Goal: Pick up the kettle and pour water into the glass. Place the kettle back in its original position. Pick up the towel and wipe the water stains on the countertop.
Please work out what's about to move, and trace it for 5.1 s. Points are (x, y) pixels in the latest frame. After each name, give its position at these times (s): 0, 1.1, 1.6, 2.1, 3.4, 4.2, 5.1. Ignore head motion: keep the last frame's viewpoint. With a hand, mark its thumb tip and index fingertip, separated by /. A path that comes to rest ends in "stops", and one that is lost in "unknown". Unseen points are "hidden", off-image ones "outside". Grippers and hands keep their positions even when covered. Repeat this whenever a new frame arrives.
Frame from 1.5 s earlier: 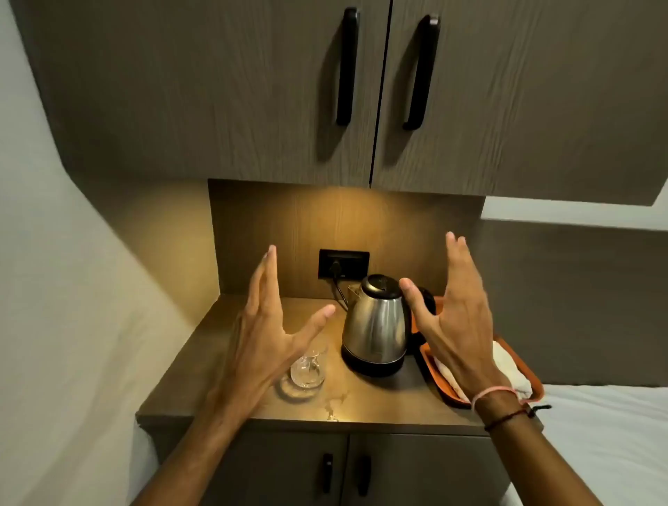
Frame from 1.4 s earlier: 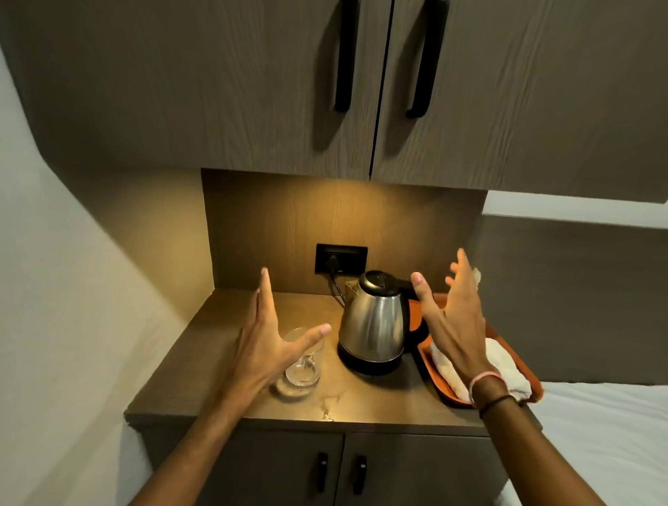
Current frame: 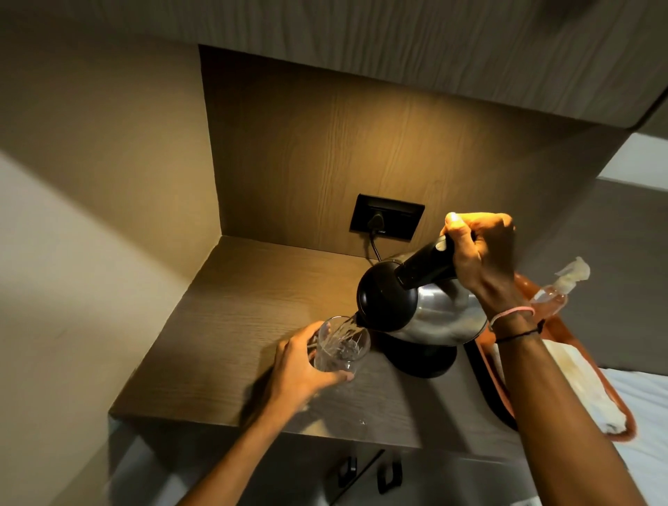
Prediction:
white towel: (570, 384) (570, 384) (570, 384) (570, 384) (570, 384) (548, 382) (495, 378)
left hand: (354, 377)/(325, 319) (352, 380)/(326, 321) (351, 380)/(325, 323) (390, 334)/(349, 268) (427, 296)/(386, 239) (551, 392)/(530, 357) (502, 387)/(463, 317)
right hand: (454, 210)/(441, 244) (450, 200)/(458, 237) (453, 203)/(459, 240) (519, 261)/(512, 266) (515, 279)/(491, 282) (559, 378)/(568, 353) (503, 377)/(492, 341)

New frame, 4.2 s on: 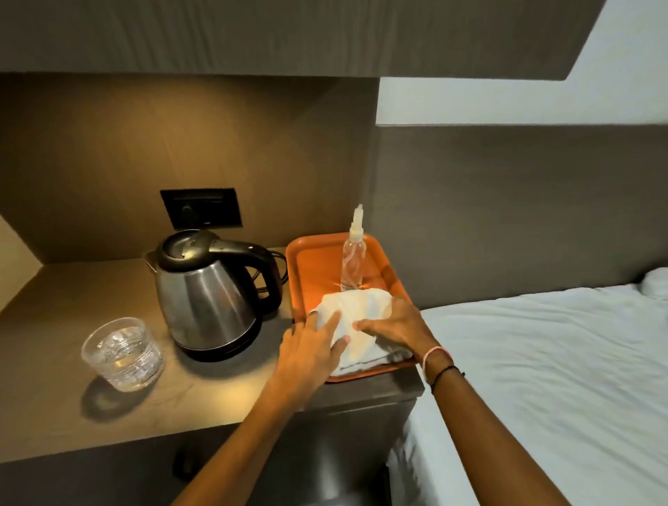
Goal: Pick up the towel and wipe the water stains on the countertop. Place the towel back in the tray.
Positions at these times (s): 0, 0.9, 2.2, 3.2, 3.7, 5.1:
clear drinking glass: (125, 356) (125, 356) outside outside (53, 372) (96, 366)
white towel: (358, 329) (162, 348) (105, 384) (60, 416) (161, 424) (357, 313)
left hand: (346, 337)/(337, 310) (156, 351)/(136, 291) outside outside (85, 400)/(67, 349) (343, 289)/(315, 289)
right hand: (351, 323)/(377, 296) (158, 341)/(189, 307) (52, 429)/(86, 355) (41, 454)/(49, 422) (174, 407)/(194, 401) (342, 290)/(349, 300)

